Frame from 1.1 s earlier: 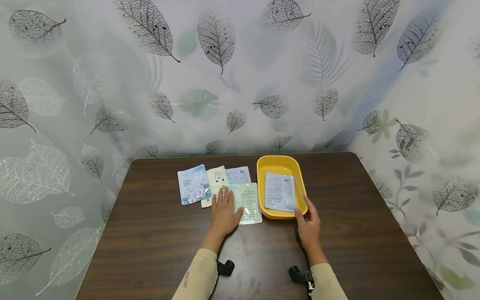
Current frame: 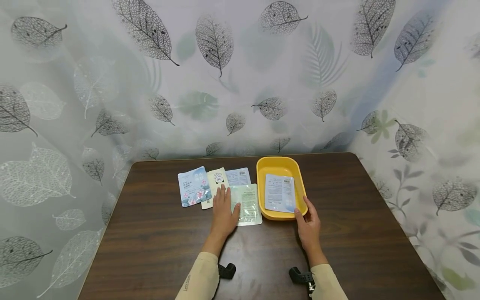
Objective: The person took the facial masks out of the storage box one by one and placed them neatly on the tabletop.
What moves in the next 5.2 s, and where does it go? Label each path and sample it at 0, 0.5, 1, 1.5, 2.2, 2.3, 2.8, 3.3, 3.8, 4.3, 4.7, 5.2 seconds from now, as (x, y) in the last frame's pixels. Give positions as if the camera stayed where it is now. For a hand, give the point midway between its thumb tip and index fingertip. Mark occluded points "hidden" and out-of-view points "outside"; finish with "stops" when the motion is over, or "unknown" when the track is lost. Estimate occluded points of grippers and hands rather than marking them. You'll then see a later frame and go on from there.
pale blue facial mask packet: (280, 193) (280, 193) (280, 193) (281, 193) (283, 192) (283, 192) (284, 189) (285, 186) (280, 178) (256, 167) (230, 182) (223, 203)
left hand: (236, 196) (252, 168) (276, 164) (283, 175) (286, 182) (286, 181) (286, 178) (285, 177) (279, 169) (249, 157) (224, 173) (218, 196)

